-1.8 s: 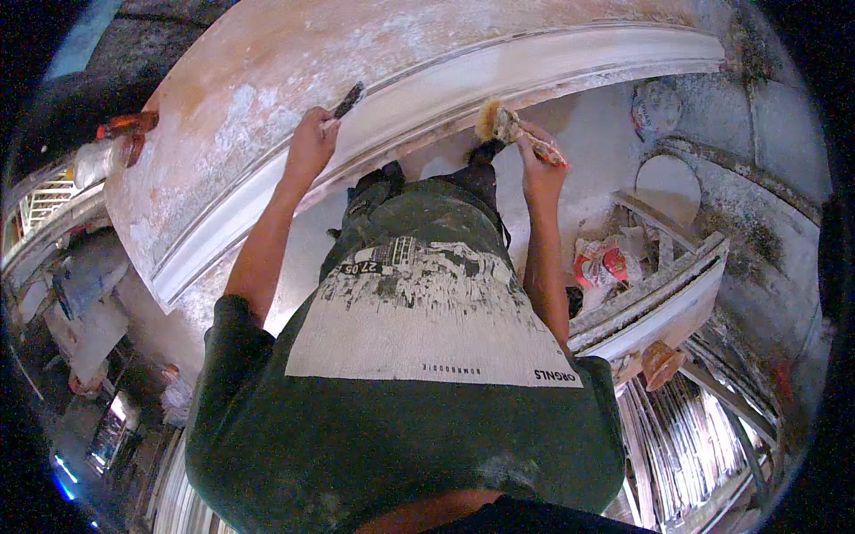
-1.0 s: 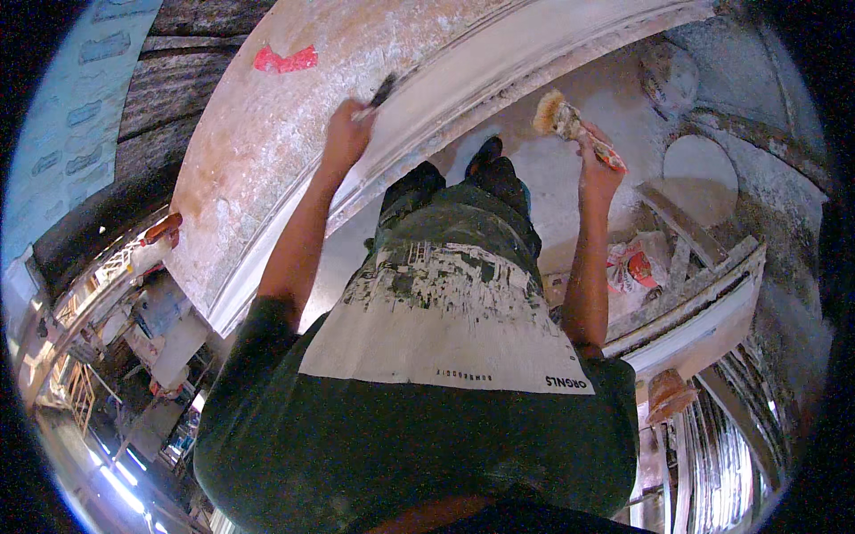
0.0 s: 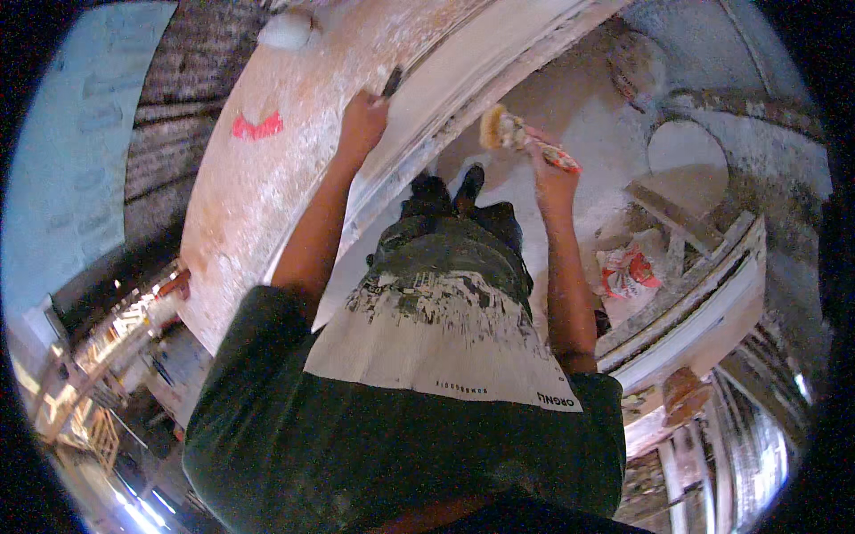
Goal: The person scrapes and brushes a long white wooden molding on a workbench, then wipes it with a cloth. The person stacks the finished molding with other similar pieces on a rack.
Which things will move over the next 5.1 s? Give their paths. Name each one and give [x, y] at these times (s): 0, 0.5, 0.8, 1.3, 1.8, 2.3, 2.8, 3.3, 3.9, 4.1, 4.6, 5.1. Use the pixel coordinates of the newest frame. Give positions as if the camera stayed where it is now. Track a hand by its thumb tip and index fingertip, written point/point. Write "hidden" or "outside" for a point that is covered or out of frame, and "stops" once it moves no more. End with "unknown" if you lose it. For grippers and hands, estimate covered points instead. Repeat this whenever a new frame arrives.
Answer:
black-bladed scraper: [389, 88] [443, 24] [468, 22] outside outside outside [452, 177] [401, 279] [311, 324] [295, 306] [272, 267] [303, 203]
red-handled paintbrush: [521, 136] [551, 118] [582, 88] [583, 35] outside outside outside [325, 169] [255, 270] [309, 181] [294, 233] [314, 275]
left hand: [389, 99]/[378, 99] [442, 37]/[430, 33] [465, 33]/[456, 29] outside outside outside [468, 191]/[458, 195] [415, 285]/[415, 287] [319, 328]/[321, 329] [300, 312]/[302, 312] [276, 281]/[274, 277] [303, 215]/[298, 208]
right hand: [527, 144]/[527, 134] [555, 123]/[555, 116] [585, 88]/[585, 83] [583, 35]/[580, 32] outside outside outside [324, 173]/[318, 166] [255, 270]/[259, 263] [304, 180]/[304, 166] [302, 233]/[294, 224] [314, 278]/[312, 266]

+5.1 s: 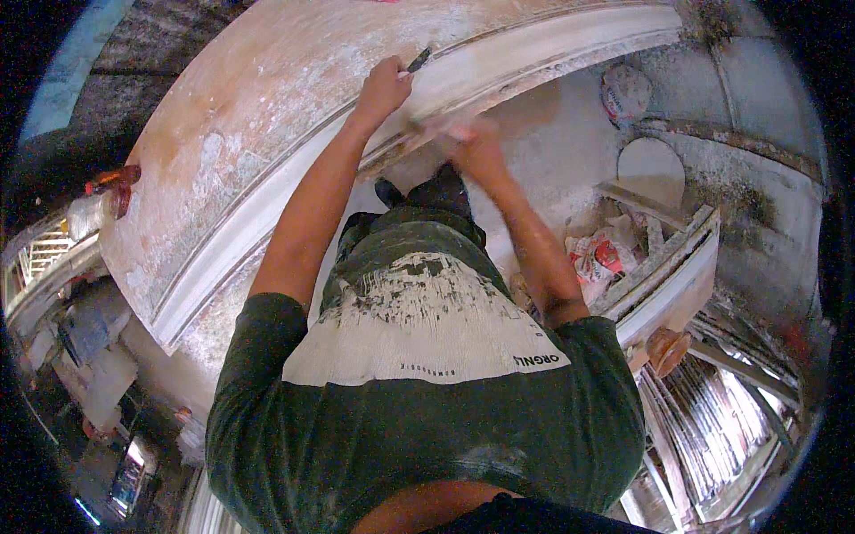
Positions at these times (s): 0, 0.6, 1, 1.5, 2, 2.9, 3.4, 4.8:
black-bladed scraper: [414, 64] [373, 147] [464, 92] [517, 65] [384, 139] [483, 81] [504, 71] [520, 66]
red-handled paintbrush: [438, 129] [571, 75] [553, 118] [541, 134] [597, 63] [613, 137] [625, 130] [652, 79]
left hand: [407, 77]/[397, 71] [368, 159]/[362, 152] [454, 107]/[445, 99] [504, 79]/[495, 70] [386, 145]/[382, 136] [480, 85]/[473, 74] [512, 73]/[503, 64] [520, 77]/[511, 77]
right hand: [440, 131]/[437, 119] [568, 77]/[569, 72] [554, 119]/[555, 115] [539, 141]/[538, 133] [590, 63]/[587, 61] [616, 138]/[617, 135] [628, 131]/[627, 127] [653, 78]/[652, 75]

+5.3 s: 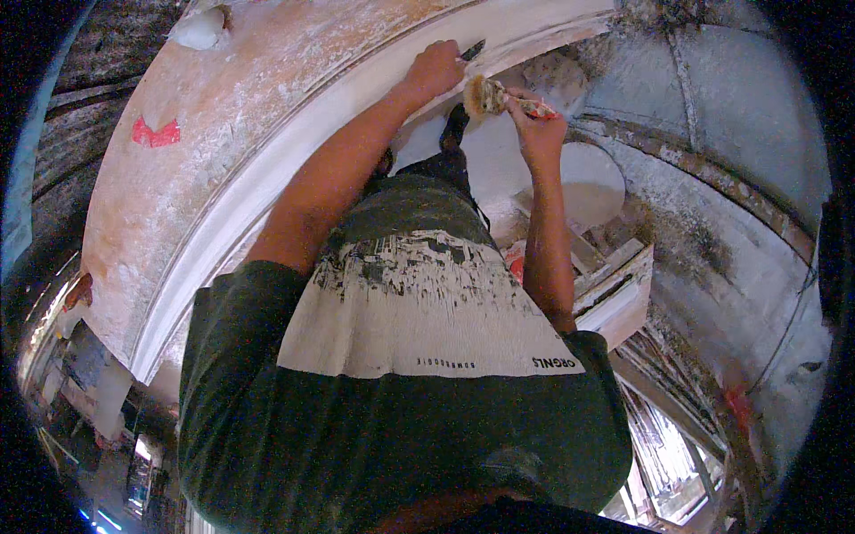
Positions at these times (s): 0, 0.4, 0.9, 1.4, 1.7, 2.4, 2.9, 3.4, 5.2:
black-bladed scraper: [469, 55] [383, 106] [456, 62] [533, 37] [455, 70] [526, 33] [580, 9] [501, 34] [522, 28]
red-handled paintbrush: [505, 100] [535, 98] [579, 86] [578, 86] [584, 86] [606, 59] [613, 65] [590, 29] [634, 33]
left hand: [456, 66]/[447, 60] [383, 119]/[372, 113] [447, 69]/[440, 56] [514, 46]/[511, 34] [441, 79]/[439, 68] [520, 42]/[512, 34] [573, 17]/[559, 9] [505, 39]/[501, 31] [523, 37]/[512, 30]
right hand: [507, 102]/[509, 97] [536, 99]/[538, 94] [581, 89]/[580, 83] [585, 91]/[586, 85] [587, 89]/[587, 84] [609, 62]/[609, 60] [612, 67]/[610, 64] [592, 33]/[584, 26] [637, 36]/[638, 34]

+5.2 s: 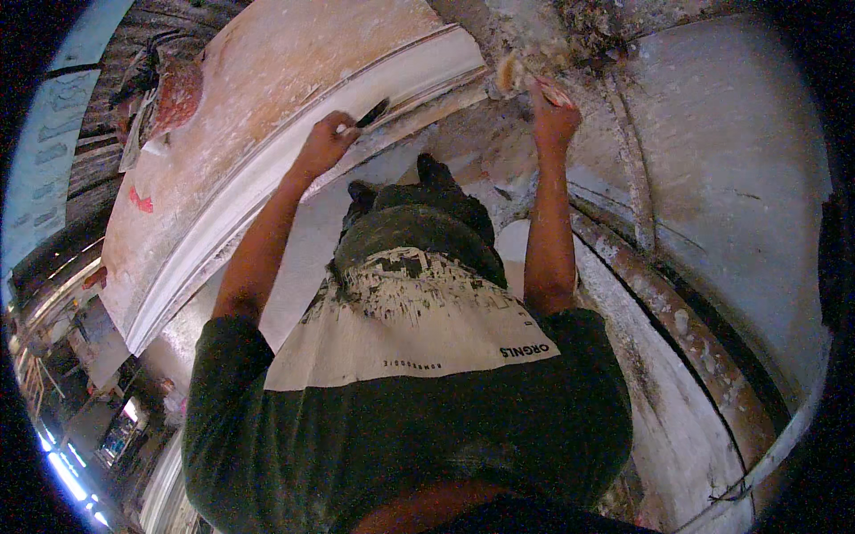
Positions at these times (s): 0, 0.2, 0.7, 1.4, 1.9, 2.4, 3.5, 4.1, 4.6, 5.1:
black-bladed scraper: [365, 120] [392, 108] [467, 28] [199, 206] [179, 329] [178, 360] [128, 351] [108, 329] [106, 324] [102, 312]
red-handled paintbrush: [533, 83] [547, 115] [532, 68] [247, 67] [140, 234] [124, 288] [101, 319] [106, 308] [120, 280] [122, 326]
left hand: [360, 133]/[355, 125] [385, 123]/[381, 115] [476, 45]/[468, 52] [218, 211]/[204, 204] [189, 325]/[191, 326] [177, 352]/[180, 356] [132, 352]/[134, 352] [113, 331]/[114, 329] [111, 327]/[112, 324] [107, 315]/[105, 310]
right hand: [537, 86]/[541, 82] [550, 116]/[557, 112] [532, 72]/[534, 67] [244, 65]/[247, 56] [134, 234]/[135, 229] [123, 288]/[123, 286] [99, 318]/[99, 317] [107, 311]/[107, 308] [121, 280]/[123, 277] [125, 330]/[124, 326]

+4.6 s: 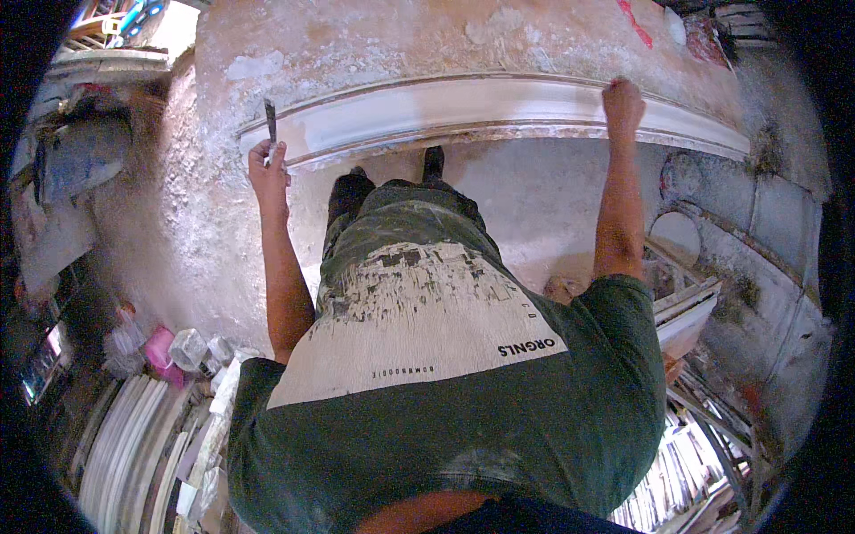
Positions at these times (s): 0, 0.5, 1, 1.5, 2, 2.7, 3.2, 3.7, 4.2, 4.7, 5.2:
black-bladed scraper: [271, 129] [244, 107] [315, 37] [370, 35] [392, 24] stops
red-handled paintbrush: [617, 85] [389, 141] [299, 168] [572, 107] [614, 98] [579, 129] [627, 104] [673, 127] [709, 130] [727, 126] [750, 155]
left hand: [283, 143]/[272, 142] [254, 121]/[242, 112] [309, 51]/[302, 35] [355, 52]/[349, 35] [474, 95]/[470, 66] [477, 114]/[474, 88] [525, 89]/[522, 60] [650, 93]/[653, 81] [646, 97]/[646, 82] [632, 96]/[633, 84] [634, 92]/[630, 80]
right hand: [604, 83]/[614, 85] [402, 152]/[397, 142] [314, 180]/[305, 169] [568, 117]/[565, 109] [612, 99]/[609, 97] [588, 138]/[583, 131] [633, 114]/[627, 107] [675, 134]/[671, 125] [710, 136]/[707, 127] [728, 127]/[725, 123] [748, 155]/[747, 151]

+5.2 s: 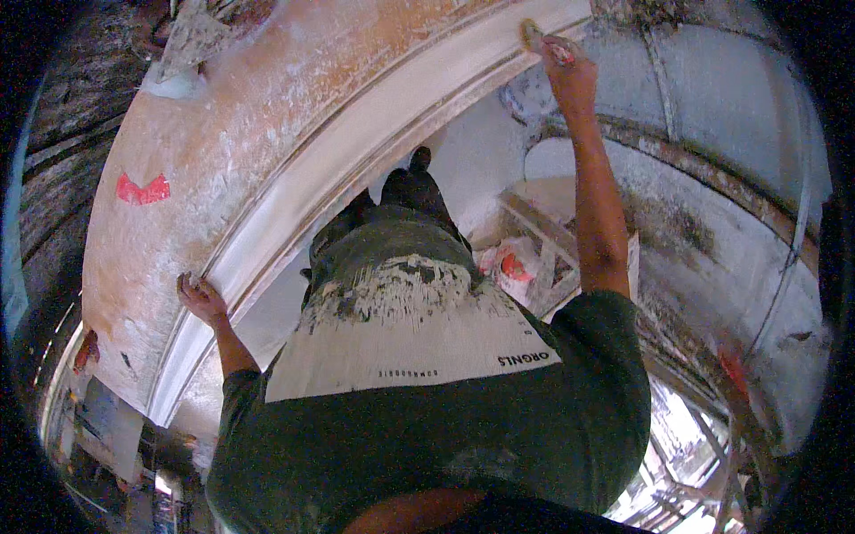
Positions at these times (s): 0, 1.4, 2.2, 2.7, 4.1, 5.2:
red-handled paintbrush: [548, 44] [496, 76] outside outside [129, 326] [127, 368]
left hand: [200, 278]/[188, 271] [305, 137]/[283, 136] [311, 224]/[293, 228] [349, 283]/[340, 290] [277, 398]/[279, 394] [158, 404]/[160, 403]
right hand: [538, 48]/[536, 36] [487, 88]/[470, 83] outside outside [118, 308]/[119, 298] [160, 380]/[157, 377]

